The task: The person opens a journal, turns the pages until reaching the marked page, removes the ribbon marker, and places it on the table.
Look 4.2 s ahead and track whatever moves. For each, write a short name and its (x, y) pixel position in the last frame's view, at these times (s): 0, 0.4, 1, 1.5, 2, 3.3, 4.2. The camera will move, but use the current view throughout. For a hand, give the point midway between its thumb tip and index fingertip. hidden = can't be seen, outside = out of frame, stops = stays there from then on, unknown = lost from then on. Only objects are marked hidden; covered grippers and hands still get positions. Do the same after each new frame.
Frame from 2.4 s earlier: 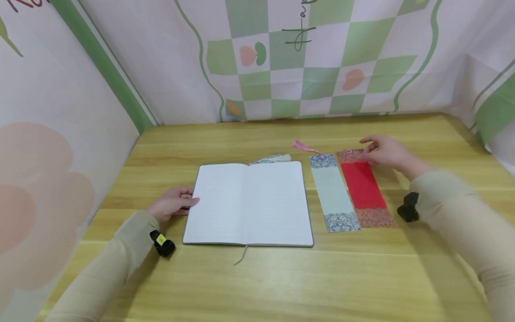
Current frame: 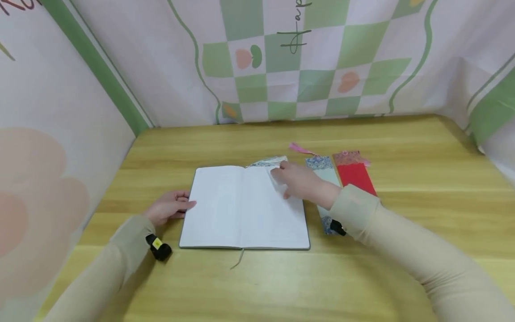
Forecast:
right hand: (289, 187) (288, 188) (283, 182) (258, 177) (246, 223) (276, 192) (286, 177)

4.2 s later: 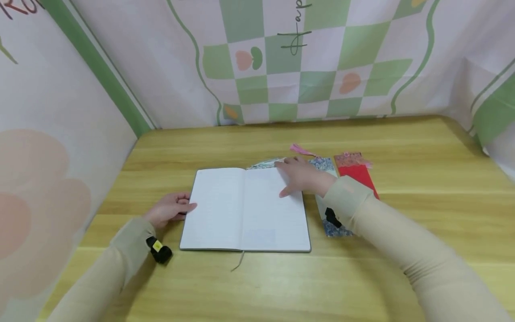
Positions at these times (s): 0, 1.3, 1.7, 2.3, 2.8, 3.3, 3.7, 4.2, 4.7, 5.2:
cream bookmark with white tassel: hidden (264, 172) (264, 172) (264, 172) (264, 172) (264, 172) (264, 172) (264, 172) (264, 172) (259, 206)
right hand: (288, 179) (286, 185) (286, 191) (276, 188) (247, 192) (242, 224) (243, 226) (252, 206) (270, 183) (276, 181)

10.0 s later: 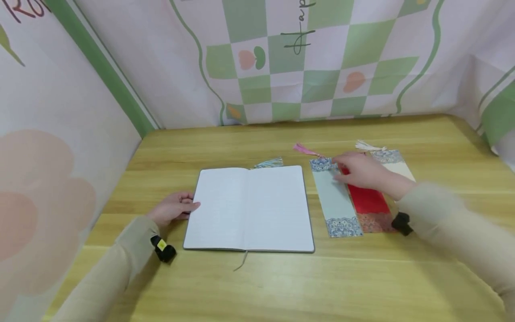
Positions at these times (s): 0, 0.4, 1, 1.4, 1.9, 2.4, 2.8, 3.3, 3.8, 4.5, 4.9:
right hand: (343, 171) (302, 179) (295, 177) (295, 180) (294, 186) (290, 185) (270, 179) (245, 218) (249, 230) (285, 186) (289, 181)

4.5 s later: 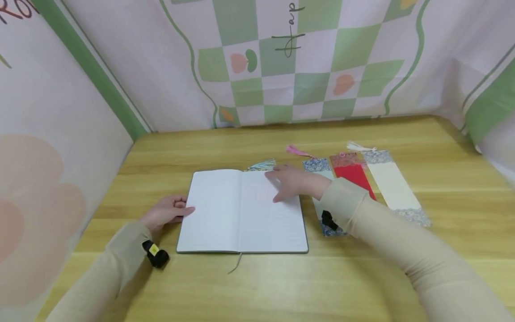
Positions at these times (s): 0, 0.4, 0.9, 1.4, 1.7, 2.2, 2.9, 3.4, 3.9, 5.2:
right hand: (279, 188) (283, 182) (282, 181) (282, 183) (282, 184) (281, 187) (289, 196) (276, 189) (265, 171) unknown

